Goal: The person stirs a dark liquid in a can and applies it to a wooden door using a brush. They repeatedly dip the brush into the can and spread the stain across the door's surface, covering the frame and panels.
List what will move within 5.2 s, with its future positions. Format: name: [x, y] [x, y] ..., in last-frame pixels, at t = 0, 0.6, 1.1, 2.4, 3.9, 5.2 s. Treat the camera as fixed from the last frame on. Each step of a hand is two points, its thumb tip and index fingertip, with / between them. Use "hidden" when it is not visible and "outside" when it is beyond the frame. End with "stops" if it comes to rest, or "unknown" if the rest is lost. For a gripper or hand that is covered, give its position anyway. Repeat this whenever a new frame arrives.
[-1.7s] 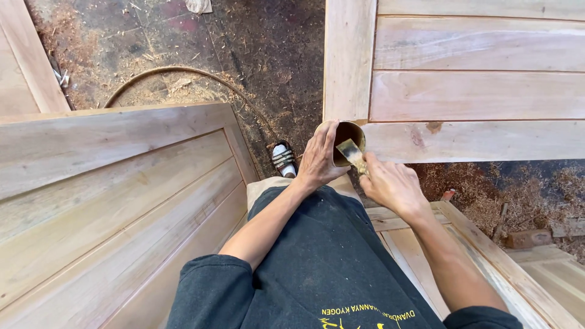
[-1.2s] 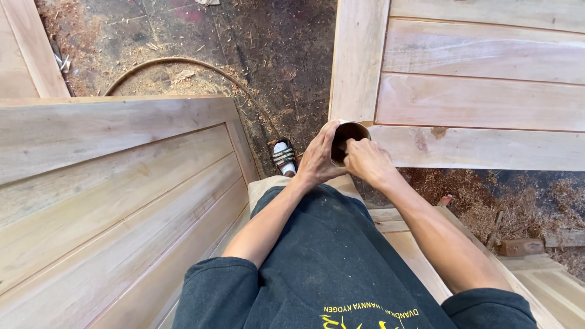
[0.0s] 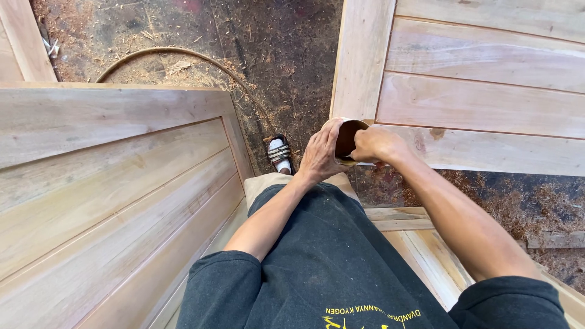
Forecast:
open round tin can: [349, 141] [348, 140] [352, 142] [351, 139] [346, 136] [265, 157]
putty knife with stained handle: [356, 161] [358, 156] [366, 152] hidden [385, 155] [340, 141]
left hand: [348, 165]/[342, 119] [349, 167]/[342, 120] [355, 167]/[344, 118] [347, 163]/[346, 118] [346, 158]/[334, 112] [280, 175]/[245, 142]
right hand: [359, 153]/[370, 159] [361, 151]/[372, 157] [377, 153]/[379, 150] [358, 152]/[356, 152] [393, 153]/[385, 158] [335, 163]/[335, 145]

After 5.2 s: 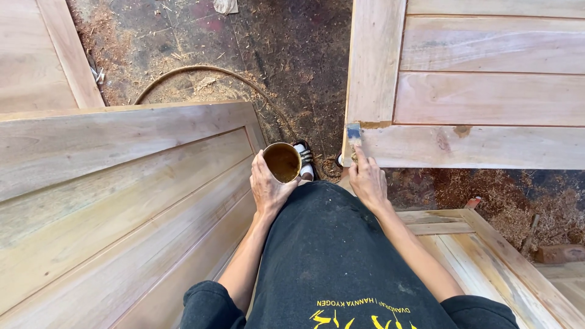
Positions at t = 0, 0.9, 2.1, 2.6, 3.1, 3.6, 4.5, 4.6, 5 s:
open round tin can: [282, 163] [291, 162] [302, 156] [299, 154] [290, 155] [289, 156] [325, 125] [334, 116] [374, 77]
putty knife with stained handle: [356, 143] [361, 141] [391, 141] [381, 143] [363, 138] [349, 146] [424, 140] [434, 113] [434, 6]
left hand: [298, 179]/[262, 150] [308, 179]/[272, 148] [316, 175]/[284, 141] [313, 173]/[279, 139] [306, 173]/[270, 142] [305, 173]/[269, 142] [340, 147]/[306, 106] [350, 138]/[314, 97] [395, 99]/[352, 61]
right hand: [352, 165]/[351, 147] [359, 163]/[355, 146] [393, 160]/[389, 149] [378, 160]/[377, 152] [357, 154]/[356, 145] [346, 162]/[343, 152] [433, 144]/[424, 125] [439, 117]/[434, 96] [429, 30]/[430, 7]

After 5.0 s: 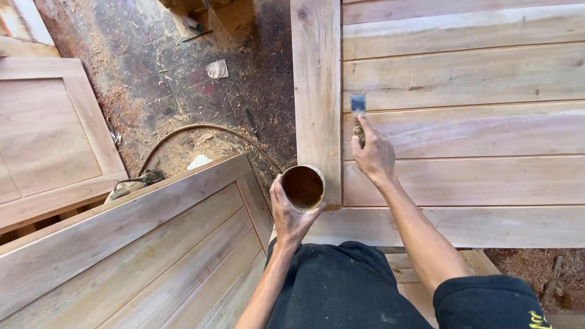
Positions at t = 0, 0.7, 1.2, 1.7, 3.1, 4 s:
open round tin can: [303, 187] [312, 182] [313, 181] [313, 181] [314, 180] [317, 175]
putty knife with stained handle: [358, 118] [351, 108] [351, 107] [358, 111] [374, 111] [379, 112]
left hand: [324, 205]/[282, 175] [321, 206]/[294, 170] [326, 208]/[295, 167] [325, 210]/[295, 167] [325, 210]/[296, 167] [327, 203]/[299, 161]
right hand: [355, 139]/[356, 117] [348, 131]/[348, 110] [350, 128]/[351, 110] [355, 134]/[355, 114] [369, 137]/[371, 113] [373, 141]/[376, 117]

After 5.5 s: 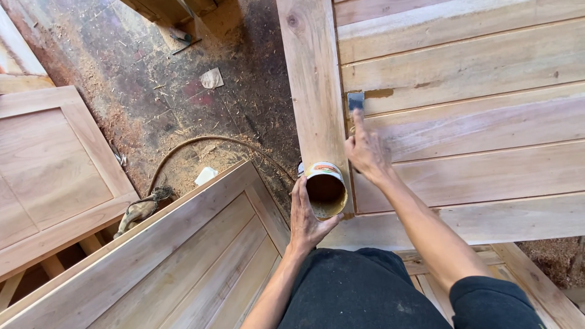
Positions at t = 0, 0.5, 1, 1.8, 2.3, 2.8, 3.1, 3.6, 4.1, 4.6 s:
open round tin can: [325, 189] [326, 189] [326, 190] [326, 191] [327, 189] [325, 193] [299, 190] [244, 160] [215, 159] [225, 42]
putty knife with stained handle: [356, 111] [351, 112] [358, 110] [374, 114] [391, 114] [384, 132] [397, 172] [343, 153] [320, 158] [355, 77]
left hand: [342, 217]/[305, 177] [343, 217]/[306, 176] [343, 218]/[306, 177] [341, 218]/[305, 178] [347, 213]/[307, 176] [343, 214]/[305, 179] [319, 211]/[277, 177] [258, 182]/[223, 144] [232, 180]/[195, 137] [240, 80]/[203, 10]
right hand: [353, 138]/[357, 110] [348, 138]/[349, 113] [356, 135]/[356, 112] [369, 139]/[369, 114] [385, 142]/[386, 116] [379, 153]/[379, 128] [390, 182]/[397, 155] [339, 159]/[355, 133] [315, 162]/[331, 141] [352, 83]/[373, 60]

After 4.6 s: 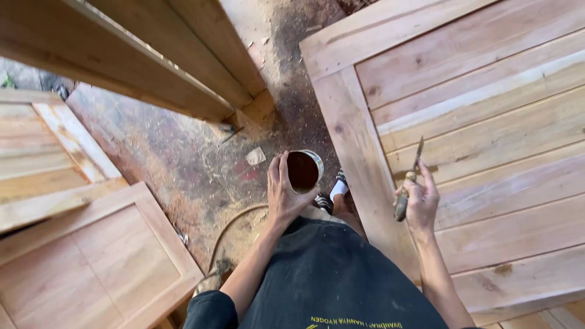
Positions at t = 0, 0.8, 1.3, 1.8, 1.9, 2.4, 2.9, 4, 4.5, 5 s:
open round tin can: [303, 170] [299, 32] [303, 36] [313, 39] [315, 39] [311, 41] [310, 37] [322, 51] stops
putty knife with stained handle: [410, 176] [327, 150] [335, 149] [340, 137] [334, 113] [315, 50] hidden hidden [321, 65] hidden
left hand: [318, 194]/[286, 153] [301, 62]/[300, 4] [299, 66]/[300, 7] [312, 72]/[317, 12] [309, 71]/[320, 9] [305, 71]/[320, 17] [301, 68]/[317, 13] [306, 91]/[335, 44] [307, 83]/[337, 36] [307, 83]/[340, 34]
right hand: [410, 183]/[422, 160] [322, 154]/[344, 142] [331, 150]/[352, 144] [331, 140]/[354, 131] [320, 116]/[341, 97] [315, 62]/[317, 67] [314, 73]/[318, 78] [321, 83]/[330, 91] [321, 66]/[320, 74] [325, 80]/[331, 88]

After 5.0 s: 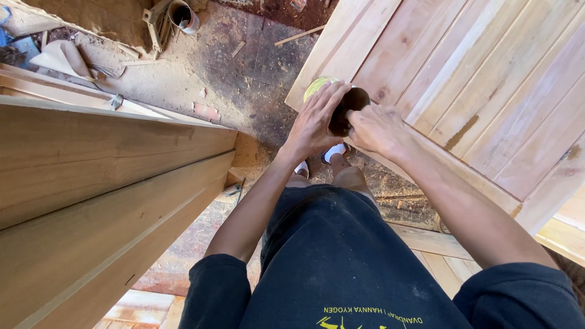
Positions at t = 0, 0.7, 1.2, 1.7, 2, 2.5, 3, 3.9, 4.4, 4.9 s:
open round tin can: [338, 105] [339, 107] [336, 108] [340, 108] [340, 109] [340, 105] [341, 105] [347, 93] [332, 108] [280, 226]
putty knife with stained handle: hidden hidden hidden [357, 130] [367, 132] [386, 144] [382, 148] [397, 163] [393, 165] [392, 164]
left hand: [340, 143]/[350, 84] [341, 145]/[353, 92] [339, 146]/[353, 93] [340, 142]/[349, 89] [341, 142]/[350, 88] [342, 137]/[345, 80] [342, 137]/[348, 81] [353, 121]/[334, 64] [340, 126]/[323, 80] [299, 230]/[254, 222]
right hand: [355, 129]/[359, 128] [358, 129]/[359, 130] [357, 131]/[363, 125] [367, 137]/[372, 136] [381, 135]/[371, 137] [395, 140]/[379, 129] [392, 148]/[379, 138] [407, 164]/[395, 149] [404, 178]/[394, 160] [403, 183]/[391, 168]

